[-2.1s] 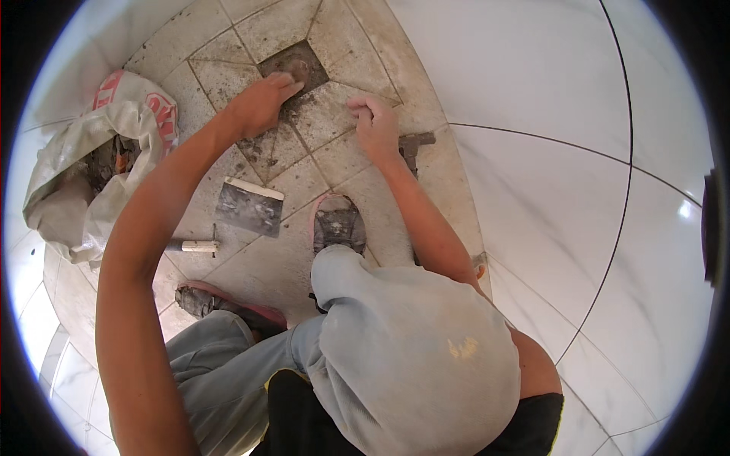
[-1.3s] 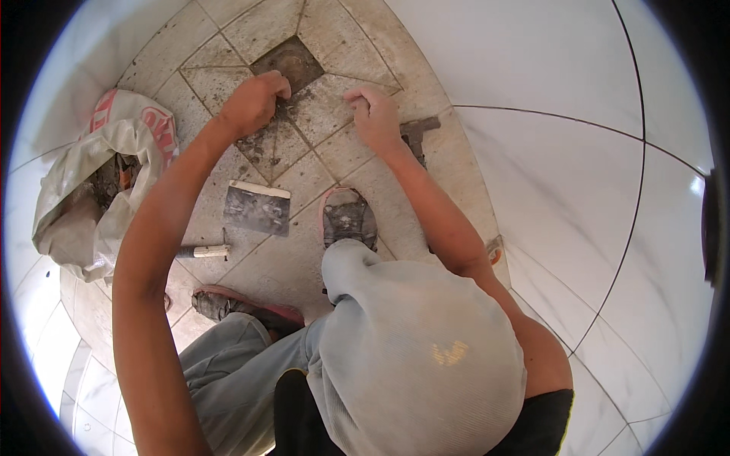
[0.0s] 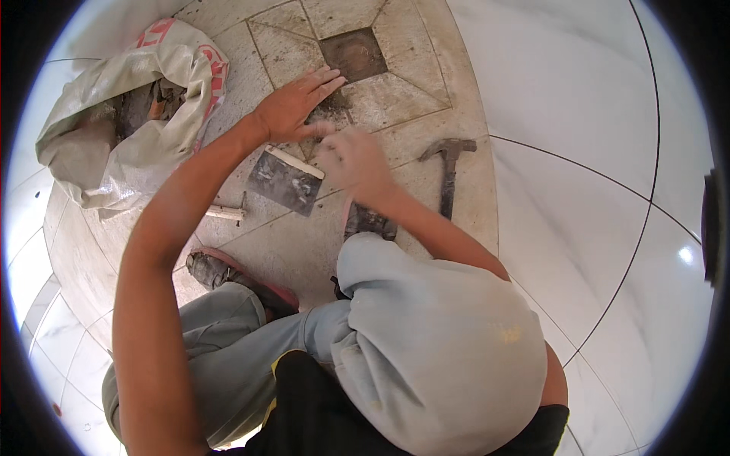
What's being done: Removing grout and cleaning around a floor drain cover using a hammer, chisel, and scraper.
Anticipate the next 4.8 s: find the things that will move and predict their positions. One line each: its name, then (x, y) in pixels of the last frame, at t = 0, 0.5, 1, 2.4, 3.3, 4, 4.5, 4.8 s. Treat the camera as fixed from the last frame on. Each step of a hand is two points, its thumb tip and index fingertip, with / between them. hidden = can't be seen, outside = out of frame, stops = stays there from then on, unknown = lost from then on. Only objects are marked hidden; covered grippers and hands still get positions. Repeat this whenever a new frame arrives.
flat metal scraper with cream grip: (286, 180) (276, 187) (443, 101) (345, 86) outside (372, 81) (317, 85) (254, 20)
left hand: (331, 123)/(344, 80) (335, 127)/(351, 104) (322, 152)/(308, 96) (335, 85)/(318, 63) (351, 139)/(322, 99) (268, 106)/(245, 83) (310, 85)/(296, 58) unknown
right hand: (325, 158)/(330, 135) (296, 197)/(304, 176) (444, 104)/(447, 104) (349, 103)/(354, 104) (188, 3)/outside (380, 88)/(384, 93) (316, 102)/(320, 108) (254, 36)/(256, 44)

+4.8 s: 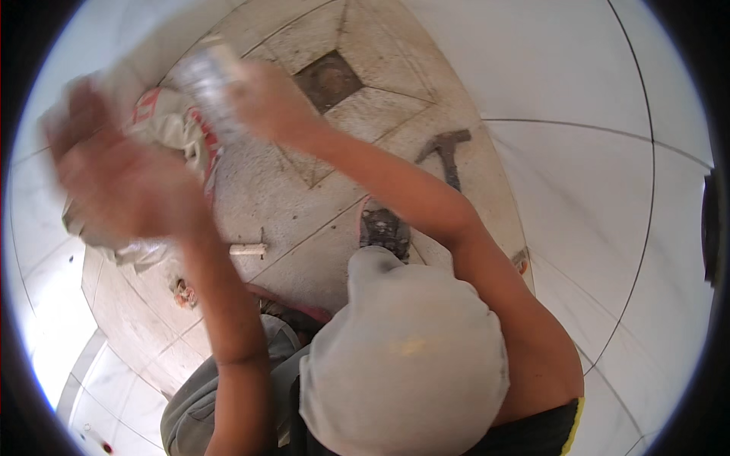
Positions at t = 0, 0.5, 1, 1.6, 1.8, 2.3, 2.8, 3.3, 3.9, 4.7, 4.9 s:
flat metal scraper with cream grip: (210, 87) (304, 198) (316, 199) stops
claw hammer with black handle: (452, 176) (452, 176) (445, 178) (445, 176) (445, 176) (445, 176) (444, 174) (446, 174) (446, 161) (386, 73) (367, 50)
chisel with black and cream handle: (235, 249) (235, 249) (248, 238) (250, 65) (210, 46) (294, 62) (261, 86) (268, 98) (260, 92) (272, 85) (296, 94)
left hand: (80, 167)/(60, 130) (264, 161)/(268, 147) (249, 245)/(242, 226) (228, 75)/(229, 63) (192, 27)/(198, 16) (296, 66)/(288, 56) (263, 87)/(253, 80) (274, 109)/(262, 101) (271, 100)/(258, 94) (271, 95)/(259, 95) (284, 105)/(265, 113)
right hand: (213, 101)/(220, 106) (317, 193)/(322, 182) (443, 190)/(454, 181) (437, 194)/(453, 188) (438, 195)/(454, 188) (437, 194)/(453, 187) (435, 194)/(452, 188) (436, 194)/(453, 187) (439, 177)/(448, 172) (346, 39)/(353, 38) (335, 50)/(336, 42)

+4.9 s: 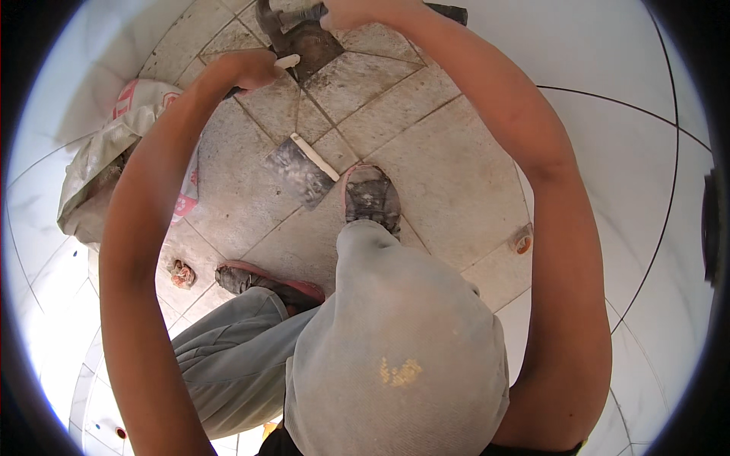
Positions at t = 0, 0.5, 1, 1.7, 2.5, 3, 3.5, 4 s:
claw hammer with black handle: (333, 11) (335, 16) (346, 30) (364, 68) (364, 64) (390, 70) (390, 83) (346, 31)
chisel with black and cream handle: (275, 65) (270, 79) (246, 94) (252, 78) (290, 54) (261, 35) (261, 72) (278, 53)
left hand: (264, 77)/(245, 87) (275, 84)/(261, 86) (259, 76)/(245, 79) (258, 69)/(259, 77) (270, 56)/(258, 62) (264, 41)/(256, 44) (268, 68)/(257, 69) (287, 55)/(274, 53)
right hand: (309, 16)/(313, 7) (340, 27)/(340, 20) (333, 43)/(344, 33) (346, 72)/(358, 82) (348, 69)/(358, 74) (366, 73)/(377, 81) (373, 90)/(384, 98) (333, 42)/(348, 34)

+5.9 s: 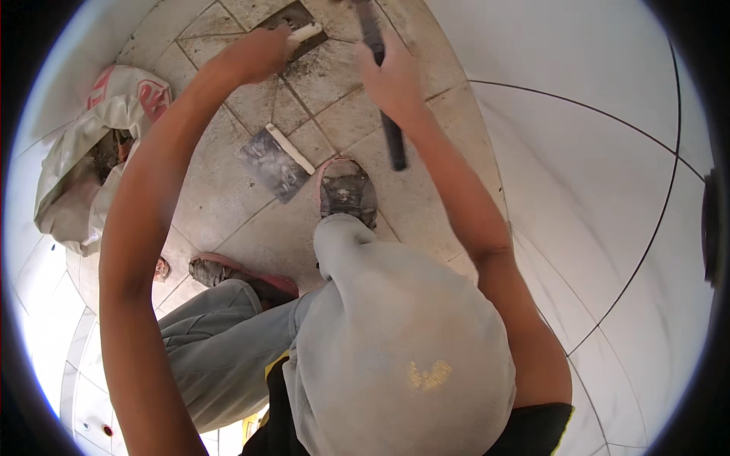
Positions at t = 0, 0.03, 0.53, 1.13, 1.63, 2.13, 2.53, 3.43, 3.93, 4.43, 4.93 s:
claw hammer with black handle: (374, 48) (372, 54) (408, 83) (396, 93) (376, 68) (302, 26) (315, 60) (340, 40) (345, 50) (357, 41) (355, 32)
chisel with black and cream handle: (290, 40) (295, 40) (237, 65) (245, 61) (251, 80) (248, 75) (230, 81) (247, 72) stops
left hand: (293, 47)/(286, 37) (294, 47)/(286, 37) (247, 65)/(238, 62) (252, 46)/(245, 55) (269, 53)/(262, 62) (255, 54)/(251, 62) (225, 55)/(234, 66) (242, 52)/(249, 57) (249, 53)/(254, 60) stops
right hand: (369, 47)/(381, 55) (362, 50)/(376, 57) (387, 83)/(396, 92) (381, 95)/(384, 100) (362, 70)/(368, 77) (281, 43)/(306, 33) (314, 72)/(326, 58) (325, 50)/(348, 54) (329, 43)/(346, 51) (339, 32)/(349, 41) (334, 28)/(345, 38)

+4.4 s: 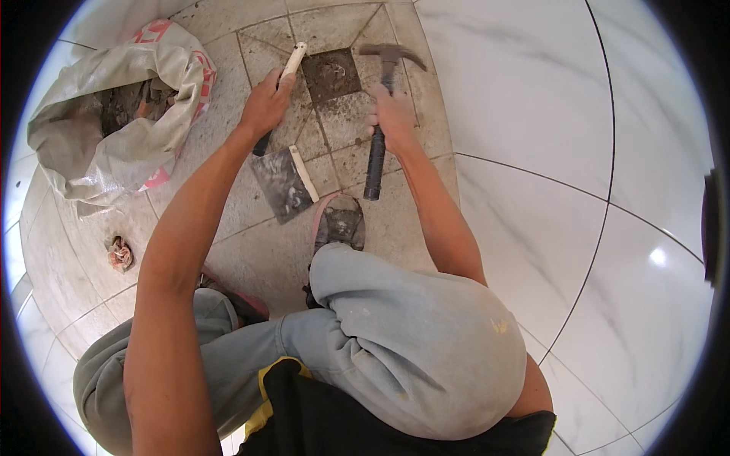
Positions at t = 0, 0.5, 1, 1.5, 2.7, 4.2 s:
claw hammer with black handle: (384, 98) (387, 90) (386, 101) (377, 113) (423, 160) (423, 156)
chisel with black and cream handle: (281, 91) (280, 91) (262, 75) stops
left hand: (293, 75)/(288, 84) (293, 75)/(289, 80) (269, 76)/(266, 51) (290, 87)/(301, 67) (311, 88)/(332, 82) (328, 87)/(348, 87)
right hand: (374, 86)/(378, 96) (373, 81)/(377, 93) (366, 92)/(372, 103) (365, 97)/(370, 108) (413, 155)/(413, 166) (412, 152)/(412, 161)

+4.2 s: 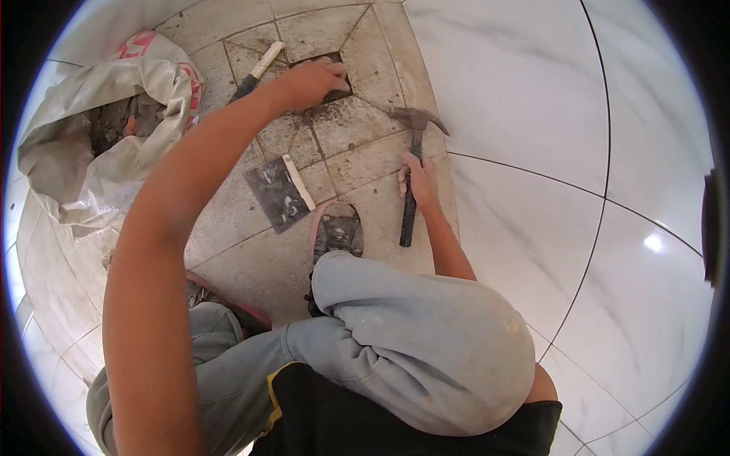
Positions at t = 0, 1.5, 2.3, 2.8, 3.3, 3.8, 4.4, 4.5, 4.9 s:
claw hammer with black handle: (415, 157) (412, 161) (426, 160) (425, 163) (422, 165) (421, 170) (416, 203) stops
left hand: (317, 92)/(338, 91) (324, 94)/(332, 85) (317, 120)/(320, 98) (317, 120)/(323, 91) (295, 122)/(318, 101) (280, 116)/(286, 111) (101, 89)/(98, 83) (121, 74)/(116, 66) (283, 116)/(304, 96)
right hand: (405, 153)/(405, 162) (408, 152)/(406, 164) (407, 153)/(406, 163) (405, 152)/(402, 161) (405, 151)/(404, 162) (406, 151)/(405, 161) (409, 163)/(417, 166) (368, 149)/(378, 144) (279, 196)/(297, 167)

